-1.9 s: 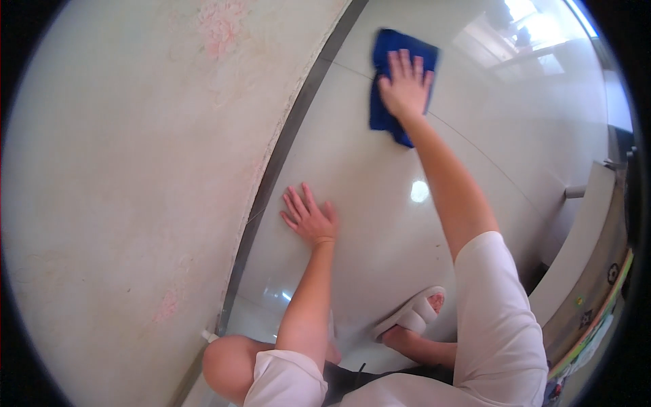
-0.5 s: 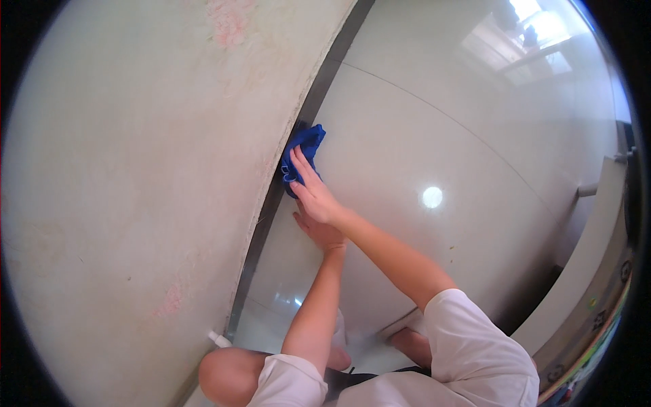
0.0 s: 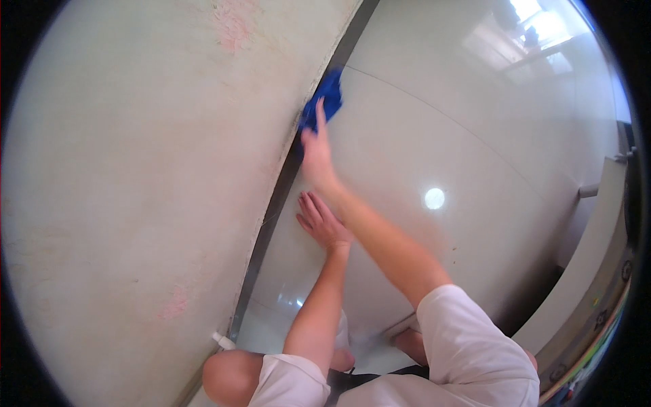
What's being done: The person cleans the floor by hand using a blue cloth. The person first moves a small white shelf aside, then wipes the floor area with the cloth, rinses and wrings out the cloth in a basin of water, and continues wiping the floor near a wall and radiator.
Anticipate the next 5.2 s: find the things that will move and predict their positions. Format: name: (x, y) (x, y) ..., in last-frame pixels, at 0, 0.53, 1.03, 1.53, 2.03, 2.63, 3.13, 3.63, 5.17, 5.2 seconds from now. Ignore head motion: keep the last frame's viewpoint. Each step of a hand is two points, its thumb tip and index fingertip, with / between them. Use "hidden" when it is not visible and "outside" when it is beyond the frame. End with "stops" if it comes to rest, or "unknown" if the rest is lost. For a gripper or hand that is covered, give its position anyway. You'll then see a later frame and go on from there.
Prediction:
blue cloth: (321, 104) (334, 106) (295, 174) (308, 158) (339, 86) (336, 177) (371, 105) (348, 168) (474, 248) (465, 242)
left hand: (339, 205)/(308, 192) (345, 203)/(314, 190) (345, 206)/(313, 194) (343, 207)/(312, 192) (346, 203)/(315, 188) (346, 204)/(317, 187) (340, 209)/(310, 192) (336, 204)/(309, 189) (323, 196)/(308, 169) (321, 196)/(306, 170)
right hand: (305, 134)/(319, 101) (319, 103)/(331, 83) (298, 159)/(307, 139) (290, 165)/(304, 148) (320, 98)/(337, 77) (377, 161)/(344, 152) (361, 132)/(355, 102) (350, 193)/(336, 160) (459, 242)/(484, 230) (452, 239)/(478, 227)

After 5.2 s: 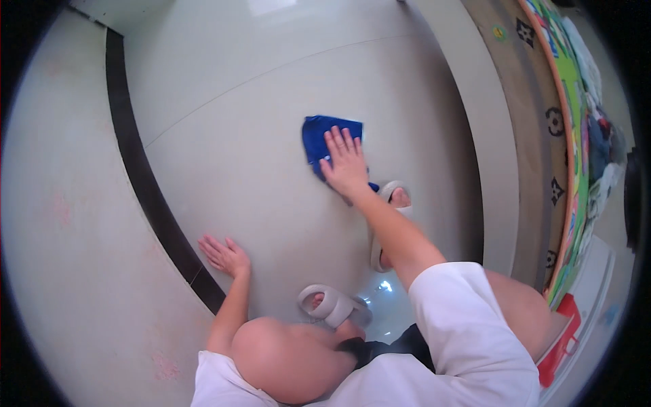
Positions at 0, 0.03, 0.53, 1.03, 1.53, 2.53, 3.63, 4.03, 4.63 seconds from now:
blue cloth: (334, 151) (321, 156) (260, 211) (356, 224) (416, 182) (442, 246) (440, 148) (370, 95) (328, 126)
left hand: (222, 239)/(198, 237) (222, 241)/(198, 239) (229, 244)/(207, 241) (227, 246)/(207, 242) (222, 246)/(203, 243) (217, 248)/(198, 245) (223, 249)/(204, 245) (226, 250)/(206, 247) (232, 252)/(209, 248)
right hand: (317, 162)/(323, 132) (310, 166)/(315, 137) (255, 227)/(249, 201) (348, 230)/(361, 209) (410, 175)/(430, 168) (455, 237)/(458, 250) (440, 139)/(455, 133) (356, 95)/(369, 75) (327, 134)/(322, 111)

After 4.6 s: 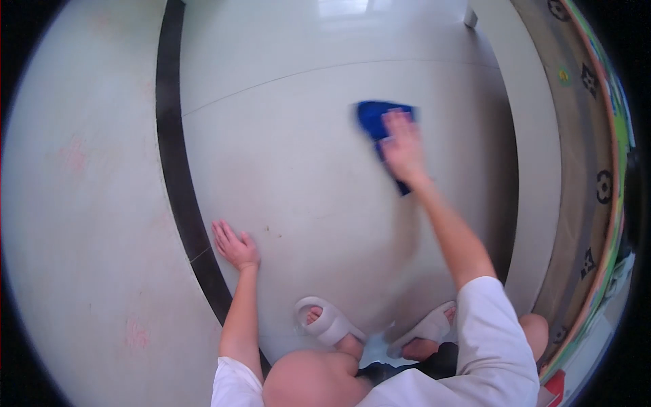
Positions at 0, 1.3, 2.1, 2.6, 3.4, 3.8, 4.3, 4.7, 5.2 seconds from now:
blue cloth: (390, 132) (364, 88) (259, 115) (280, 182) (363, 201) (365, 195) stops
right hand: (386, 140)/(388, 114) (348, 85)/(361, 62) (248, 122)/(242, 97) (290, 195)/(264, 190) (364, 212)/(352, 190) (364, 205)/(354, 181) unknown

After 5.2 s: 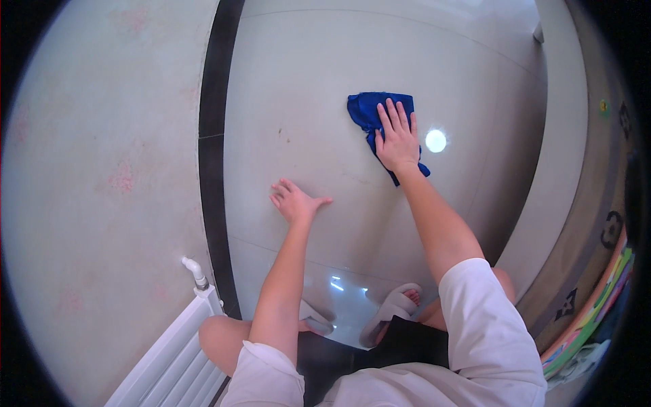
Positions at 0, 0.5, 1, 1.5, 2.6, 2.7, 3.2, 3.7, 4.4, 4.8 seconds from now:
blue cloth: (386, 126) (387, 124) (411, 126) (384, 142) (365, 92) (332, 90) (257, 174) (359, 95) (241, 123) (245, 159)
left hand: (328, 199)/(279, 178) (330, 197)/(282, 176) (293, 243)/(263, 233) (296, 246)/(264, 237) (289, 246)/(268, 237) (290, 248)/(269, 238) (288, 245)/(267, 236) (290, 245)/(270, 236) stops
right hand: (379, 129)/(381, 103) (384, 124)/(385, 100) (408, 128)/(410, 103) (374, 143)/(384, 120) (354, 89)/(368, 68) (319, 90)/(327, 67) (260, 188)/(243, 174) (354, 95)/(360, 73) (235, 132)/(222, 118) (250, 166)/(234, 153)

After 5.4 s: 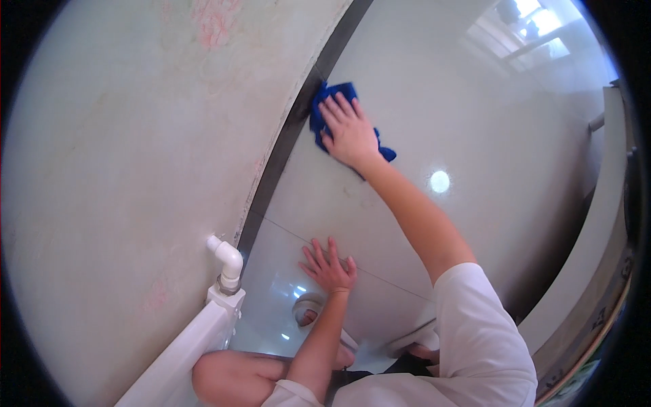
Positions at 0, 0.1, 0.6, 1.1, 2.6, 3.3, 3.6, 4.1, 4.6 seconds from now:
blue cloth: (343, 122) (332, 137) (363, 101) (298, 129) (309, 107) (337, 66) (300, 133) (260, 237) (430, 145)
right hand: (324, 132)/(323, 103) (320, 152)/(312, 125) (354, 93)/(357, 74) (295, 133)/(301, 114) (302, 102)/(321, 85) (342, 38)/(348, 31) (295, 127)/(313, 110) (264, 223)/(262, 217) (438, 148)/(423, 138)

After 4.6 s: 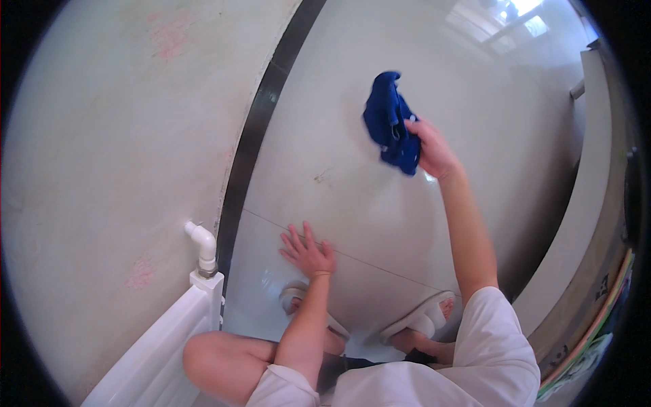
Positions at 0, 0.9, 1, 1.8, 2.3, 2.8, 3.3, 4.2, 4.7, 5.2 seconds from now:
blue cloth: (392, 122) (343, 156) (352, 147) (338, 92) (461, 91) (526, 212) (396, 133) (368, 143) (286, 193) (332, 135)
left hand: (325, 241)/(304, 222) (322, 242)/(302, 223) (322, 242)/(302, 223) (325, 241)/(305, 221) (321, 242)/(301, 223) (316, 243)/(296, 224) (315, 240)/(295, 222) (270, 254)/(250, 253) stops
right hand: (399, 124)/(385, 117) (348, 170)/(336, 147) (356, 162)/(344, 140) (329, 104)/(324, 83) (454, 87)/(459, 72) (531, 197)/(539, 198) (387, 145)/(383, 123) (371, 152)/(366, 130) (287, 208)/(270, 194) (340, 144)/(325, 129)

